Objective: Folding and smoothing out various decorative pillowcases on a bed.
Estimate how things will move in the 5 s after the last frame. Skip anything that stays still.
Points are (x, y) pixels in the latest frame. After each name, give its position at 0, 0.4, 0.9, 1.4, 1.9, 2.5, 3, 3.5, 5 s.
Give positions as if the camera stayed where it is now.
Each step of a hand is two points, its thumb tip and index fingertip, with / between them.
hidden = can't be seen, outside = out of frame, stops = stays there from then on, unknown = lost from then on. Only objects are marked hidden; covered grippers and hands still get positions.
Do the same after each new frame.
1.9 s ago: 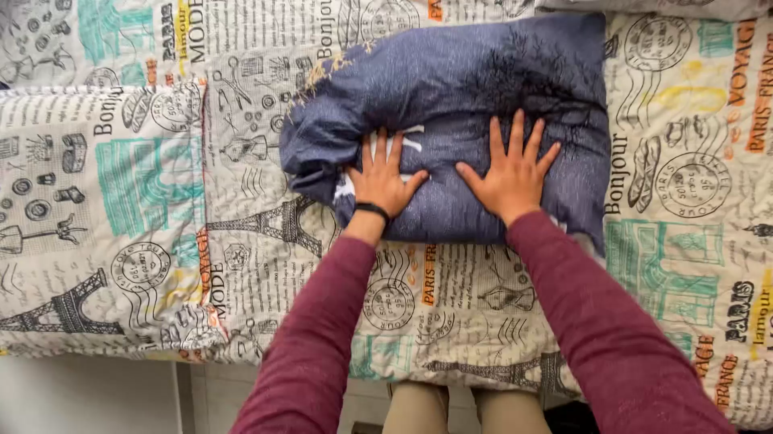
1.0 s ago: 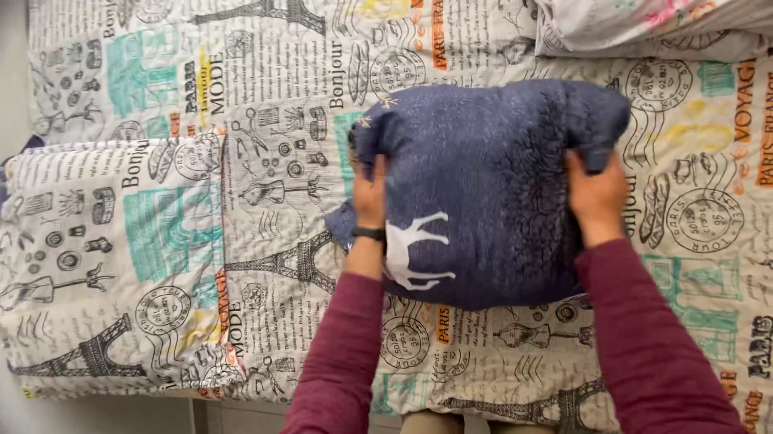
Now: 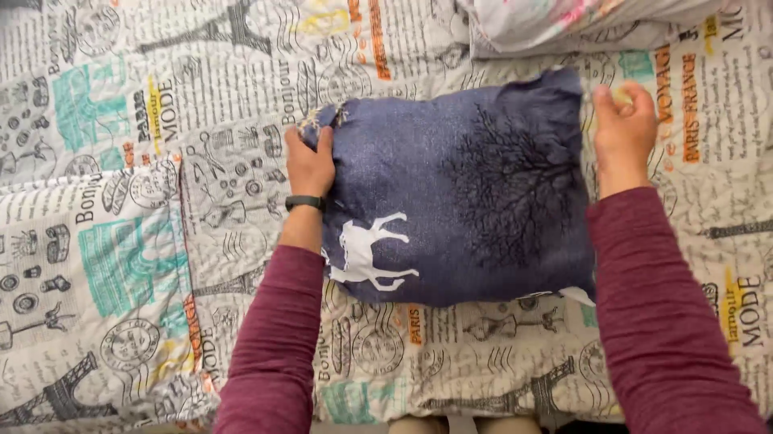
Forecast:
navy pillow with white deer print: (457, 193) (442, 194) (437, 186) (441, 209) (435, 193) (445, 220) (460, 222) (467, 234) (439, 189)
left hand: (329, 127)/(311, 123) (434, 149)/(408, 110) (438, 168)/(424, 133) (436, 200)/(416, 167) (434, 175)/(412, 142) (482, 183)/(470, 152) (535, 148)/(513, 103) (527, 180)/(544, 138) (542, 229)/(545, 178)
right hand: (598, 90)/(620, 88) (475, 130)/(501, 83) (471, 115)/(506, 63) (447, 175)/(466, 125) (450, 172)/(459, 142) (481, 225)/(490, 188) (553, 181)/(558, 173) (578, 157)/(580, 148) (581, 209)/(576, 193)

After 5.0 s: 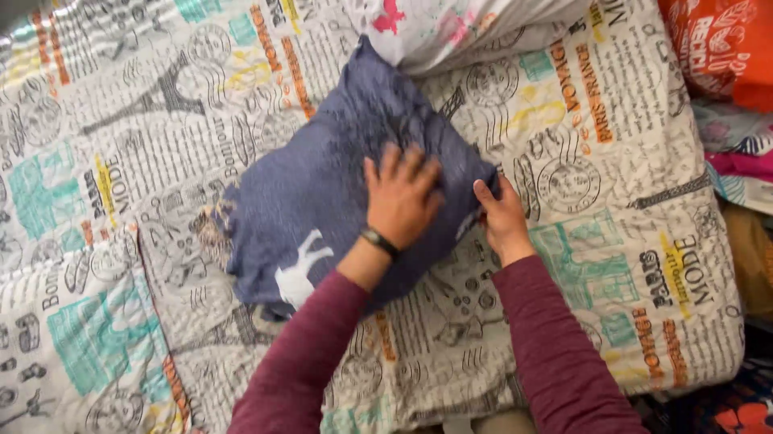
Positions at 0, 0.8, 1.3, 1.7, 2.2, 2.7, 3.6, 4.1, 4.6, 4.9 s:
navy pillow with white deer print: (350, 193) (341, 191) (356, 223) (338, 262) (307, 270) (293, 283) (389, 241) (367, 219) stops
left hand: (443, 209)/(430, 163) (439, 220)/(446, 200) (408, 291)/(405, 248) (374, 300)/(383, 266) (374, 300)/(347, 262) (304, 276)/(281, 243) (353, 286)/(341, 266) (357, 241)/(336, 228) (347, 184)/(303, 166) (350, 180)/(308, 159)
right hand: (478, 183)/(477, 170) (507, 184)/(505, 158) (458, 211)/(453, 192) (451, 263)/(447, 238) (410, 260)/(402, 233) (362, 277)/(363, 234) (415, 249)/(438, 208) (379, 203)/(404, 171) (383, 162)/(411, 126) (383, 157)/(412, 123)

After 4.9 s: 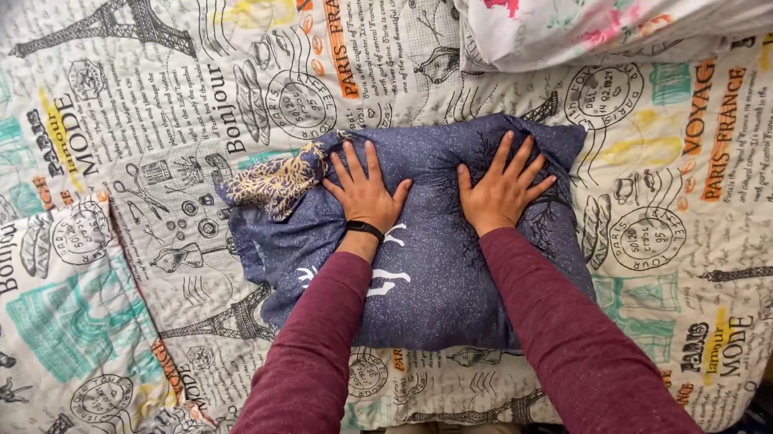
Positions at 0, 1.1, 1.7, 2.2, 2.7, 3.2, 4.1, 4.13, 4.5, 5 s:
navy pillow with white deer print: (417, 231) (439, 251) (448, 297) outside outside outside outside outside outside outside
left hand: (409, 180)/(365, 142) (332, 305)/(340, 292) (399, 298)/(393, 283) outside unknown
right hand: (461, 165)/(512, 132) (487, 316)/(531, 278) outside/(520, 389) outside outside unknown

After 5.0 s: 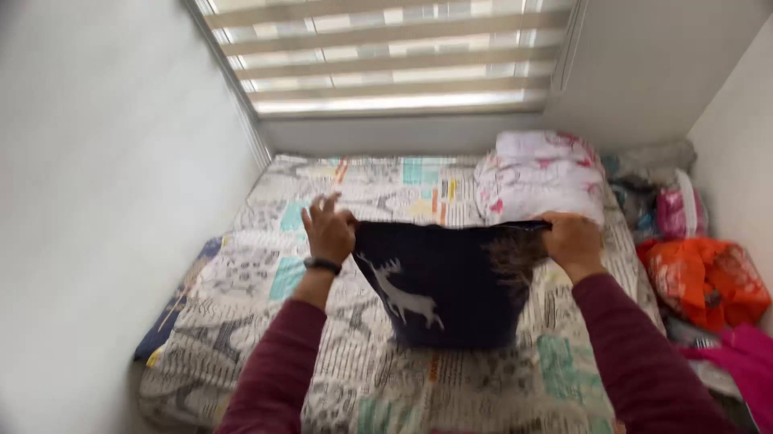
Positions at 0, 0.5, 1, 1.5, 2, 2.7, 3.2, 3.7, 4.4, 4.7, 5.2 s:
navy pillow with white deer print: (452, 282) (452, 245) (445, 274) (443, 281) (444, 281) (453, 263) (452, 248) (487, 246) (496, 224) (497, 237) (496, 224)
left hand: (351, 219)/(351, 219) (356, 196)/(353, 196) (426, 203)/(425, 196) (448, 225)/(445, 203) (439, 203)/(433, 184) (422, 203)/(414, 170) (432, 175)/(421, 172) (403, 158)/(391, 164) (386, 156)/(385, 150) (401, 177)/(400, 164) (395, 147)/(394, 142)
right hand: (536, 239)/(535, 233) (543, 202)/(545, 193) (456, 203)/(451, 194) (448, 189)/(459, 170) (455, 209)/(464, 201) (496, 194)/(503, 185) (537, 188)/(535, 194) (646, 178)/(630, 171) (654, 191)/(633, 191) (652, 208)/(628, 199) (642, 213)/(628, 203)

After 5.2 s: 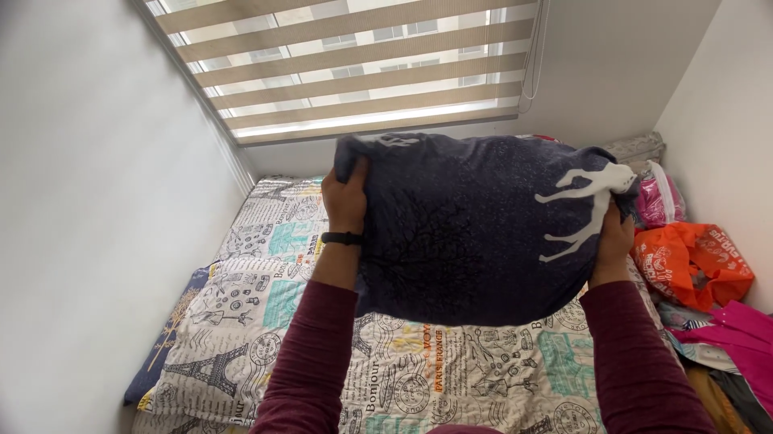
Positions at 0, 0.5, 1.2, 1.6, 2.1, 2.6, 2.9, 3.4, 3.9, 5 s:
navy pillow with white deer print: (477, 227) (474, 241) (479, 256) (483, 262) (457, 245) (464, 247) (476, 248) (476, 228) (480, 221) (462, 155)
left hand: (370, 162)/(368, 157) (368, 179)/(366, 173) (382, 206)/(382, 202) (358, 197)/(356, 199) (374, 214)/(367, 198) (364, 212)/(356, 200) (391, 213)/(390, 203) (388, 207)/(380, 191) (412, 200)/(401, 204) (347, 177)/(369, 174)
right hand: (615, 201)/(601, 193) (610, 202)/(604, 192) (615, 189)/(603, 205) (628, 190)/(611, 191) (520, 207)/(535, 192) (552, 206)/(561, 214) (574, 197)/(572, 204) (588, 195)/(587, 213) (578, 213)/(574, 215) (624, 213)/(590, 188)

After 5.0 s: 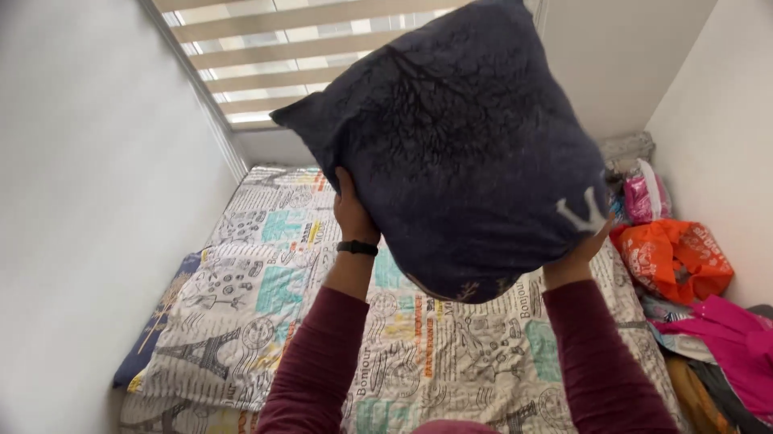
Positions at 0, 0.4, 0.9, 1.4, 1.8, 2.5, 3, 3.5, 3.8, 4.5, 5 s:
navy pillow with white deer print: (457, 151) (448, 206) (433, 201) (465, 319) (462, 310) (468, 295) (469, 296) (467, 290) (477, 273) (466, 284) (442, 287)
left hand: (340, 171)/(361, 168) (394, 218)/(396, 217) (424, 284)/(427, 281) (421, 248)/(419, 241) (423, 260)/(419, 252) (402, 289)/(404, 286) (357, 311)/(359, 300) (364, 258)/(359, 251) (366, 218)/(368, 218) (351, 245)/(350, 250) (342, 250)/(338, 253)
right hand: (615, 211)/(582, 186) (554, 210)/(527, 199) (495, 187)/(495, 181) (482, 256)/(499, 199) (518, 227)/(511, 219) (536, 233)/(535, 225) (542, 233)/(527, 232) (551, 244)/(552, 217) (595, 199)/(591, 198) (562, 227)/(562, 220) (549, 220)/(543, 219)

